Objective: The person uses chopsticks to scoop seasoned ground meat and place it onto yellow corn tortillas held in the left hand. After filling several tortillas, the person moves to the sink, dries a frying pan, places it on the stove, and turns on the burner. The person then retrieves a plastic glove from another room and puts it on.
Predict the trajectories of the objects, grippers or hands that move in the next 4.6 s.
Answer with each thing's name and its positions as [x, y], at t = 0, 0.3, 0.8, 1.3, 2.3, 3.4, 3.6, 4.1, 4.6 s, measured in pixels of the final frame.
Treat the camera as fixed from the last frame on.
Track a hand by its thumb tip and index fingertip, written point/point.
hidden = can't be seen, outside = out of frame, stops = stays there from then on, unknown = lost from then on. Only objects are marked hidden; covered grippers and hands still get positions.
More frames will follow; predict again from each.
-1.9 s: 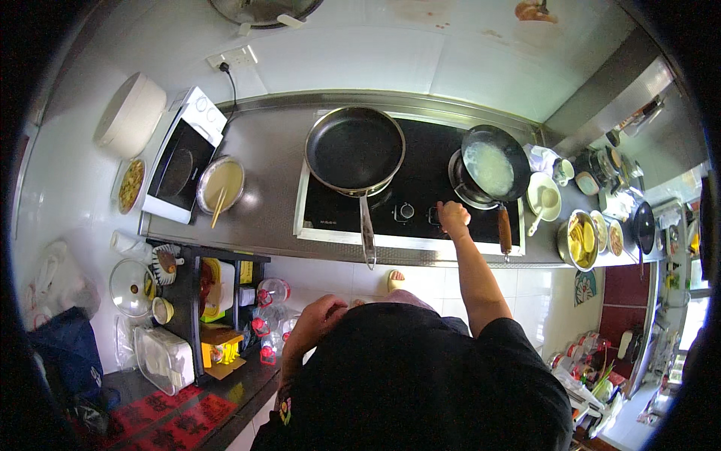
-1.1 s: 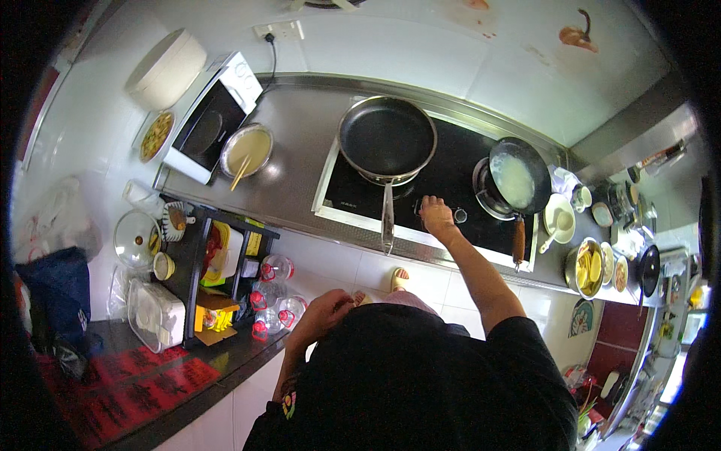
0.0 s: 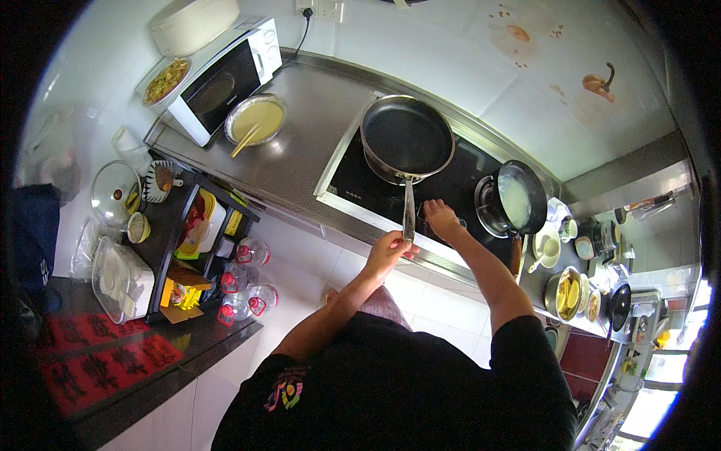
round stove burner knob: [428, 211] [428, 211] [433, 211] [432, 205] [433, 194] [435, 195] [434, 195] [434, 192] [439, 199]
left hand: [410, 242]/[414, 242] [404, 242]/[408, 242] [351, 262]/[357, 260] [335, 294]/[341, 290] [371, 365]/[373, 360] [370, 378]/[373, 375] [367, 380]/[370, 376] [376, 378]/[379, 374] [370, 383]/[373, 380]
right hand: [428, 220]/[428, 203] [429, 218]/[427, 204] [430, 220]/[428, 202] [431, 215]/[429, 198] [434, 201]/[433, 189] [437, 202]/[435, 185] [435, 202]/[435, 186] [435, 199]/[432, 180] [436, 195]/[444, 188]

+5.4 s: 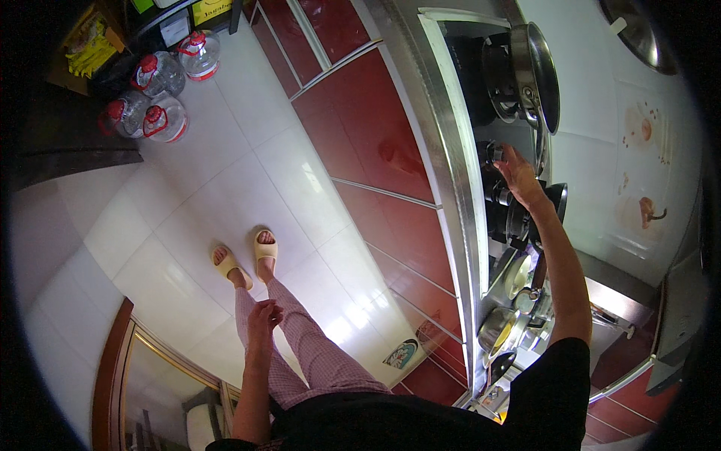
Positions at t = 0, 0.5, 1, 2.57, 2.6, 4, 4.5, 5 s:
left hand: [268, 305]/[273, 302] [264, 304]/[270, 301] [246, 314]/[251, 309] [281, 308]/[286, 306] [280, 308]/[285, 306] [267, 314]/[271, 312] [263, 315]/[268, 313] [259, 317]/[264, 313]
right hand: [498, 163]/[502, 146] [494, 160]/[501, 153] [505, 156]/[503, 174] [499, 162]/[505, 156] [499, 161]/[506, 156] [500, 161]/[503, 146] stops

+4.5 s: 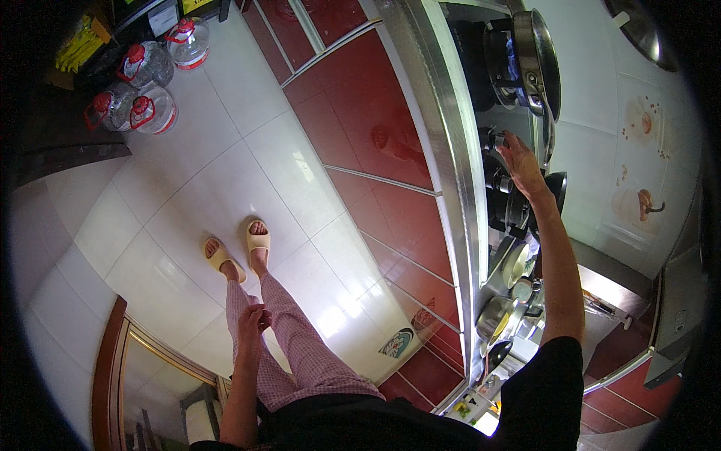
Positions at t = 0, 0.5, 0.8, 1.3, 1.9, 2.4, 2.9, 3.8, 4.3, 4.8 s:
gold-framed sliding glass door: [158, 412] [158, 412] [158, 412] [158, 412] [158, 412] [158, 412] [158, 412] outside outside outside
left hand: [257, 309]/[262, 306] [253, 311]/[258, 307] [253, 311]/[258, 307] [250, 310]/[255, 307] [245, 312]/[249, 309] [233, 322]/[237, 318] [172, 418]/[166, 416] unknown
right hand: [499, 147]/[503, 133] [499, 146]/[503, 131] [499, 147]/[504, 133] [499, 147]/[504, 134] [499, 147]/[503, 133] [499, 148]/[512, 135] [344, 229]/[347, 219] [162, 323]/[155, 309] [100, 348]/[98, 339] [127, 394]/[125, 386]

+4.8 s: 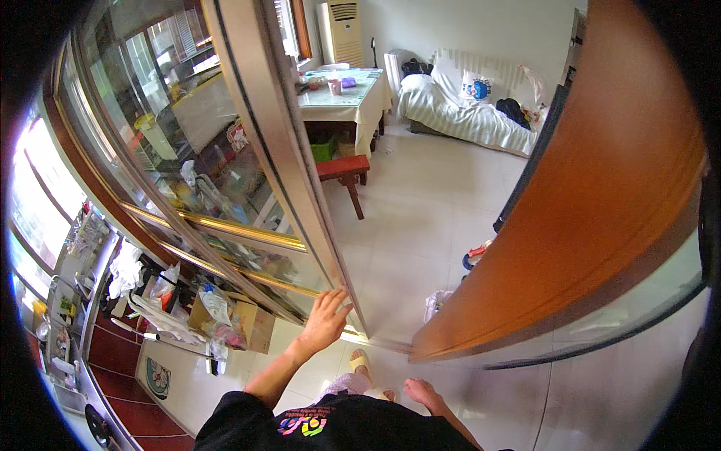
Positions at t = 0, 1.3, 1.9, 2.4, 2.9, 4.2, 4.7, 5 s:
gold-framed sliding glass door: [237, 225] [236, 181] [292, 102] stops
purple tissue pack: hidden [263, 57] [263, 57] [263, 57] [263, 57] [276, 39] [291, 39] [293, 41]
left hand: [342, 318]/[350, 306] [257, 315]/[254, 316] [322, 280]/[323, 286] [325, 152]/[325, 153] [273, 89]/[274, 88] [264, 57]/[264, 57] stops
right hand: [405, 388]/[407, 387] [399, 292]/[400, 297] [422, 213]/[422, 218] [382, 151]/[384, 153] [300, 75]/[303, 68] [278, 33]/[279, 37] [293, 31]/[293, 36] [295, 34]/[296, 37]

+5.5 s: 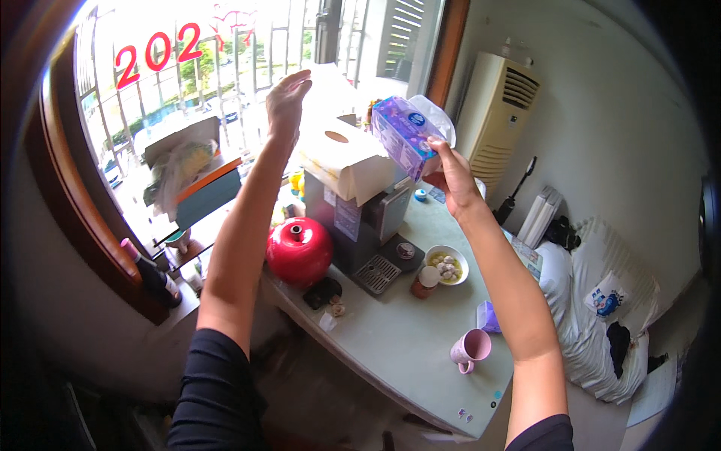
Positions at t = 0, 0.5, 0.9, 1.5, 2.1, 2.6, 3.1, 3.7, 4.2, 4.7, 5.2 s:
purple tissue pack: [409, 135] [345, 128] [347, 140] [347, 140] hidden hidden hidden hidden hidden hidden hidden
clear plastic glove: [327, 92] [244, 329] [268, 447] hidden hidden hidden hidden hidden hidden hidden hidden
left hand: [308, 87]/[306, 78] [207, 316]/[206, 304] [234, 443]/[230, 433] unknown
right hand: [434, 140]/[424, 147] [334, 142]/[363, 119] [276, 402]/[269, 398] unknown

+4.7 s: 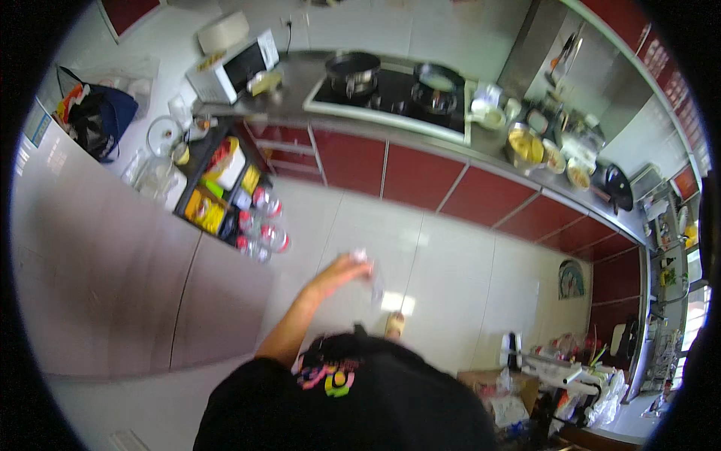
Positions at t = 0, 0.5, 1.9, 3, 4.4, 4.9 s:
clear plastic glove: [370, 274] [398, 247] [331, 321] [344, 303] [362, 269] [375, 271]
left hand: [368, 265]/[371, 270] [403, 243]/[400, 252] outside [308, 403]/[307, 399] [376, 299]/[374, 294] [384, 302]/[384, 295]
right hand: [463, 390]/[469, 388] [409, 260]/[411, 223] [343, 312]/[341, 311] [353, 303]/[357, 303] [378, 260]/[381, 257] [375, 265]/[386, 265]

